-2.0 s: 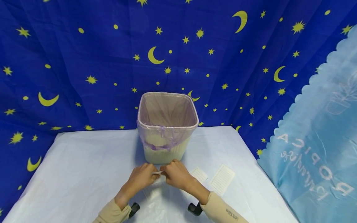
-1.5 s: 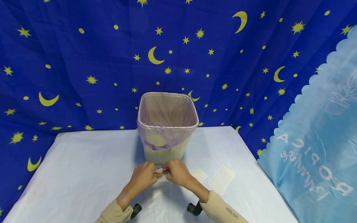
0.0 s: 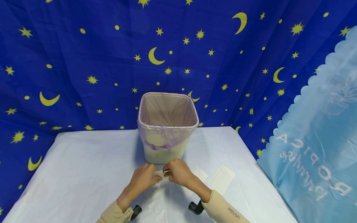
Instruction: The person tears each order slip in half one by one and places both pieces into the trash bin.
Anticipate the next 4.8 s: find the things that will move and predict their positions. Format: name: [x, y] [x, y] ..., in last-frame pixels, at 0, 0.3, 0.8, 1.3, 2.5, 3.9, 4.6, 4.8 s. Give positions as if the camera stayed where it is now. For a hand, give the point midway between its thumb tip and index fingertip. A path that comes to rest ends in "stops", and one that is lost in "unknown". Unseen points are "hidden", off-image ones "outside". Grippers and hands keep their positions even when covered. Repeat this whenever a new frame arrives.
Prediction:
white paper order slip: [161, 174] [161, 174] [162, 174] [163, 173] [163, 173] [163, 172] [168, 164] [168, 161]
left hand: [160, 178] [159, 179] [161, 177] [161, 176] [160, 178] [161, 174] [161, 168] [160, 164]
right hand: [163, 175] [164, 175] [165, 173] [163, 175] [165, 175] [167, 172] [170, 161] [171, 156]

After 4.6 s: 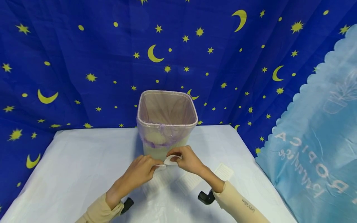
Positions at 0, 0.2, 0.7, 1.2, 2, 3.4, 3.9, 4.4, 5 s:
white paper order slip: [167, 162] [167, 159] [167, 152] [168, 133] [167, 107] [169, 116] [167, 119] hidden hidden
left hand: [160, 166] [159, 162] [159, 153] [158, 131] [157, 102] [161, 110] stops
right hand: [169, 159] [170, 155] [170, 144] [171, 124] [174, 100] [175, 109] [172, 113] stops

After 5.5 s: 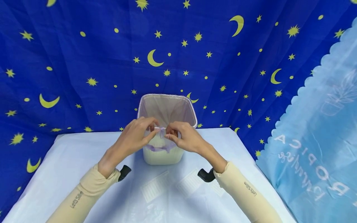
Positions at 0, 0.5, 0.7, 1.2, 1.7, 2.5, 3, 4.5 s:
left hand: [157, 130] [160, 153] [160, 158] [155, 169] [153, 173] [153, 181] [152, 186] [150, 180]
right hand: [165, 136] [163, 147] [163, 151] [156, 162] [154, 168] [155, 178] [156, 180] [157, 175]

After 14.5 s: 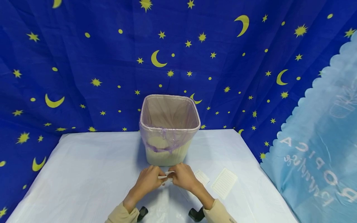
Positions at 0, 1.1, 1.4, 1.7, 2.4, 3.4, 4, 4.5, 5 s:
white paper order slip: [166, 177] [168, 177] [168, 177] [167, 177] [167, 175] [167, 173] [167, 172] [169, 170] [171, 163]
left hand: [165, 179] [165, 181] [165, 182] [164, 182] [164, 181] [164, 176] [166, 174] [164, 173] [161, 164]
right hand: [169, 177] [167, 178] [167, 179] [167, 181] [168, 176] [168, 173] [170, 169] [169, 167] [174, 159]

